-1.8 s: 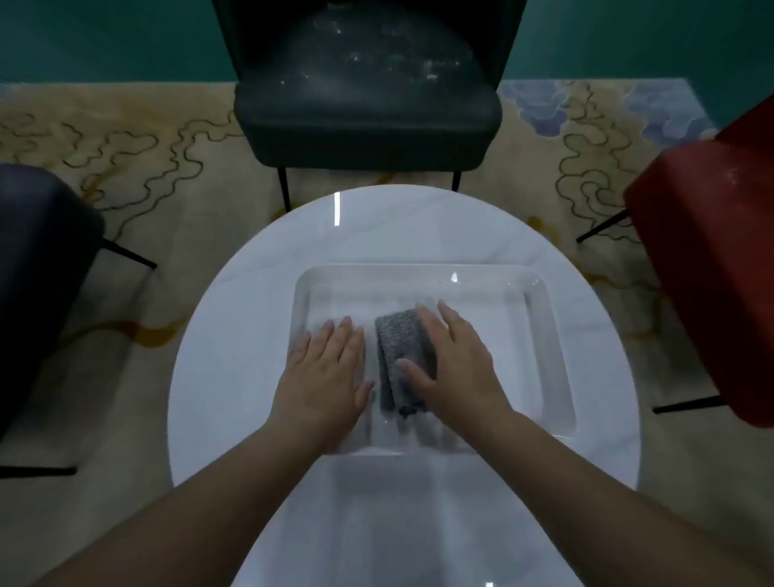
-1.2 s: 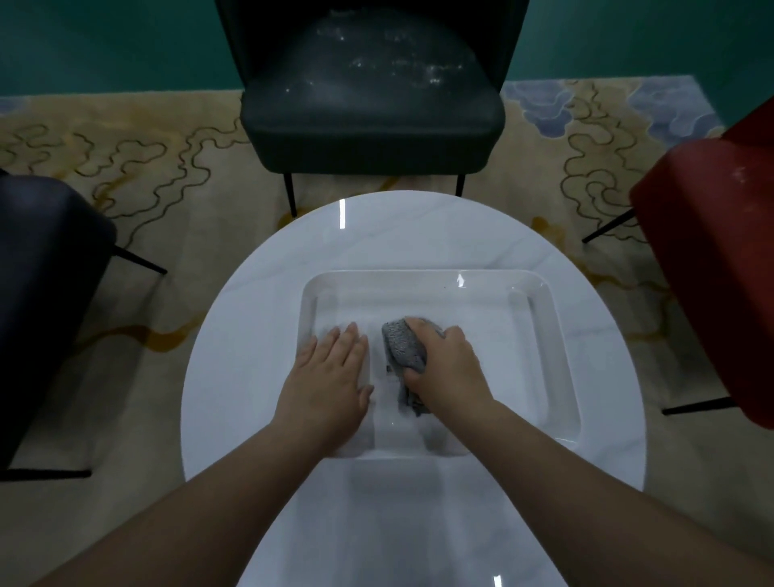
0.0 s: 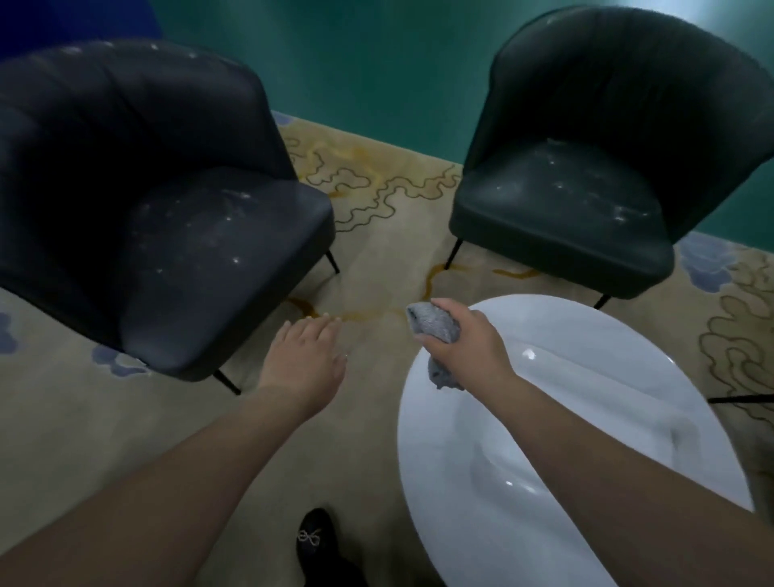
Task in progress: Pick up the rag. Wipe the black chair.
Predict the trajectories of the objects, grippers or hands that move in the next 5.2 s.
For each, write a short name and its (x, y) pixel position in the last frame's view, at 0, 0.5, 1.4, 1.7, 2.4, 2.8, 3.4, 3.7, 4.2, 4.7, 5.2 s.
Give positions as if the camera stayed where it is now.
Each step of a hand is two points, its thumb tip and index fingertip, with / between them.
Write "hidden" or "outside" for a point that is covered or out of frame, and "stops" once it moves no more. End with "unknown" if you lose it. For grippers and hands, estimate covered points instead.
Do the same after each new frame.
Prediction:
grey cloth rag: (437, 338) (322, 269) (221, 210) (200, 242) (207, 254) (207, 257) (205, 261) (225, 236) (165, 281) (155, 250) (139, 244)
left hand: (347, 346)/(339, 306) (232, 295)/(225, 265) (154, 244)/(141, 229) (156, 278)/(139, 265) (178, 309)/(159, 296) (184, 306)/(159, 295) (188, 305)/(159, 296) (185, 302)/(155, 293) (175, 302)/(141, 296) (166, 301)/(128, 297) (157, 295)/(117, 293)
right hand: (418, 332)/(431, 299) (311, 264)/(325, 238) (221, 214)/(220, 194) (200, 247)/(194, 228) (208, 264)/(206, 249) (209, 268)/(205, 253) (207, 271)/(200, 257) (227, 243)/(224, 229) (174, 289)/(153, 282) (160, 258)/(148, 249) (144, 250)/(133, 242)

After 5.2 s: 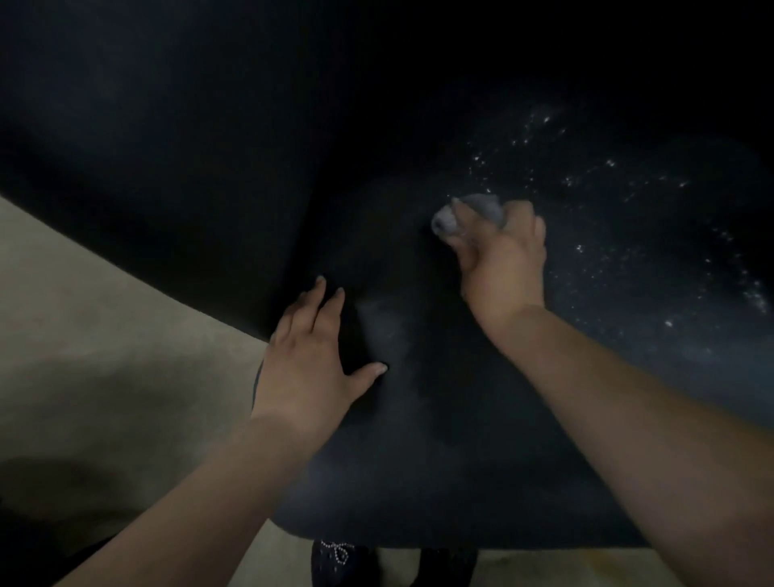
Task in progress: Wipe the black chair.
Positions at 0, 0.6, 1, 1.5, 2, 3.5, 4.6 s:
grey cloth rag: (466, 217) (416, 233) (429, 191) (479, 162) (526, 118) (527, 196) (650, 169)
left hand: (387, 359)/(337, 277) (424, 295)/(375, 215) (421, 266)/(371, 192) (464, 242)/(410, 172) (472, 218)/(423, 154) (495, 215)/(465, 164) (527, 225)/(505, 173)
right hand: (459, 229)/(460, 192) (404, 263)/(395, 219) (416, 211)/(413, 174) (467, 184)/(461, 147) (524, 135)/(519, 102) (536, 210)/(518, 177) (655, 187)/(652, 145)

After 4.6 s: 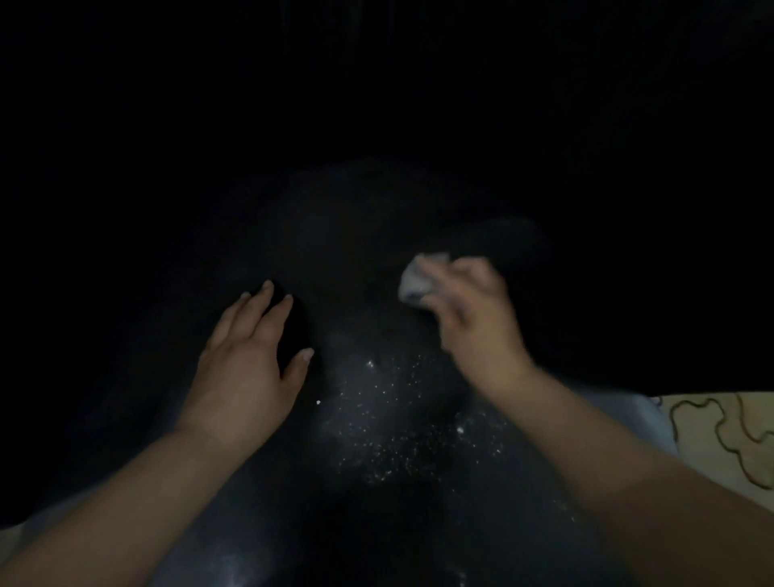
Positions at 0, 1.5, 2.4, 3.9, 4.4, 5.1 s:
grey cloth rag: (423, 278) (524, 373) (533, 454) (416, 396) (433, 332) (367, 340)
left hand: (309, 350)/(287, 292) (298, 431)/(282, 368) (313, 484)/(296, 405) (297, 470)/(278, 395) (288, 456)/(271, 388) (258, 463)/(239, 399)
right hand: (432, 294)/(419, 256) (523, 393)/(537, 352) (521, 466)/(544, 428) (413, 406)/(428, 360) (430, 342)/(442, 304) (356, 361)/(358, 315)

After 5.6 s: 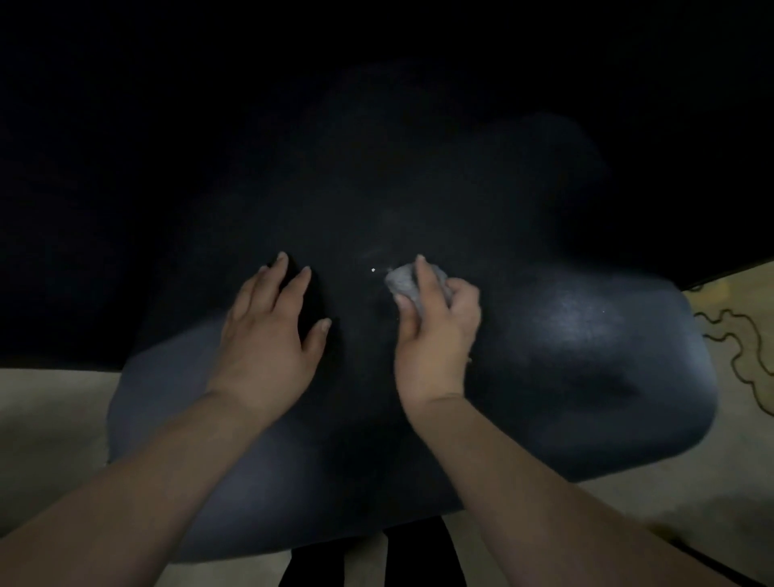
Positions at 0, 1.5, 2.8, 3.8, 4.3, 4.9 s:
grey cloth rag: (415, 284) (328, 266) (257, 254) (465, 270) (567, 309) (654, 312)
left hand: (324, 318)/(303, 265) (307, 311)/(286, 262) (223, 324)/(197, 283) (322, 315)/(313, 267) (401, 327)/(395, 277) (483, 315)/(483, 260)
right hand: (405, 295)/(421, 255) (330, 287)/(305, 252) (260, 274)/(237, 261) (453, 285)/(451, 254) (557, 317)/(569, 287) (648, 312)/(661, 290)

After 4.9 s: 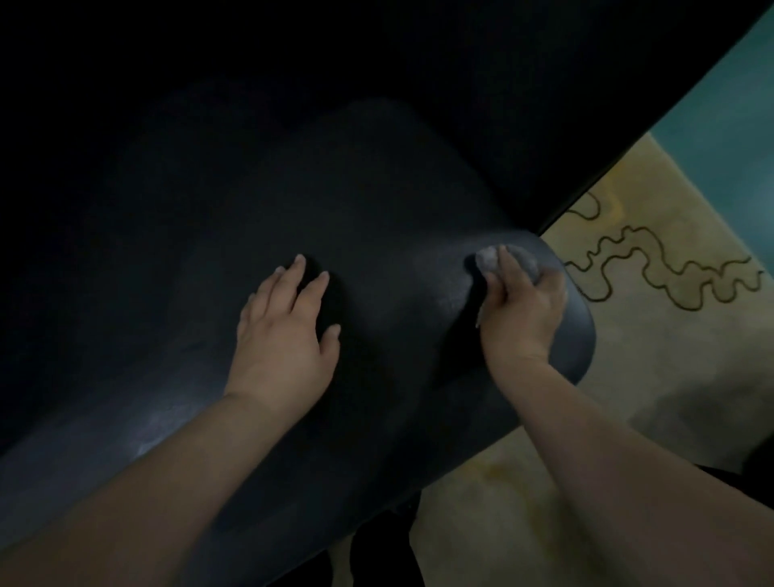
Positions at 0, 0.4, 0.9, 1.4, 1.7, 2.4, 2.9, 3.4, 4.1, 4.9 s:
grey cloth rag: (504, 266) (472, 259) (477, 270) (508, 279) (604, 294) (532, 208) (503, 192) (549, 193) outside outside
left hand: (334, 322)/(321, 267) (365, 307)/(355, 252) (429, 322)/(422, 261) (479, 321)/(469, 254) (481, 321)/(470, 255) (457, 303)/(456, 247) (447, 303)/(453, 247) (400, 259)/(402, 202) outside outside
right hand: (498, 269)/(506, 243) (469, 277)/(473, 241) (469, 287)/(470, 253) (500, 297)/(500, 262) (599, 291)/(609, 280) (520, 223)/(530, 187) (495, 208)/(505, 177) (531, 205)/(550, 159) outside outside

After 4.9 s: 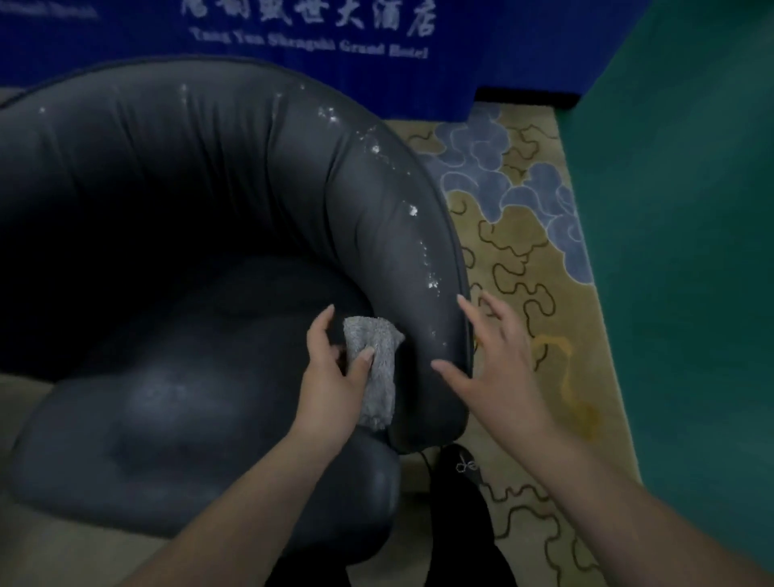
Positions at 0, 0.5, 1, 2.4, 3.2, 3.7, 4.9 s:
grey cloth rag: (373, 367) (433, 329) (432, 333) (387, 251) (355, 215) (338, 169) (299, 104)
left hand: (366, 348)/(337, 306) (442, 341)/(426, 303) (435, 347)/(427, 309) (390, 252)/(374, 234) (361, 220)/(343, 194) (347, 174)/(327, 144) (304, 110)/(289, 82)
right hand: (432, 363)/(459, 294) (444, 396)/(453, 298) (457, 379)/(463, 275) (454, 270)/(436, 183) (423, 220)/(410, 137) (409, 186)/(385, 114) (353, 113)/(295, 71)

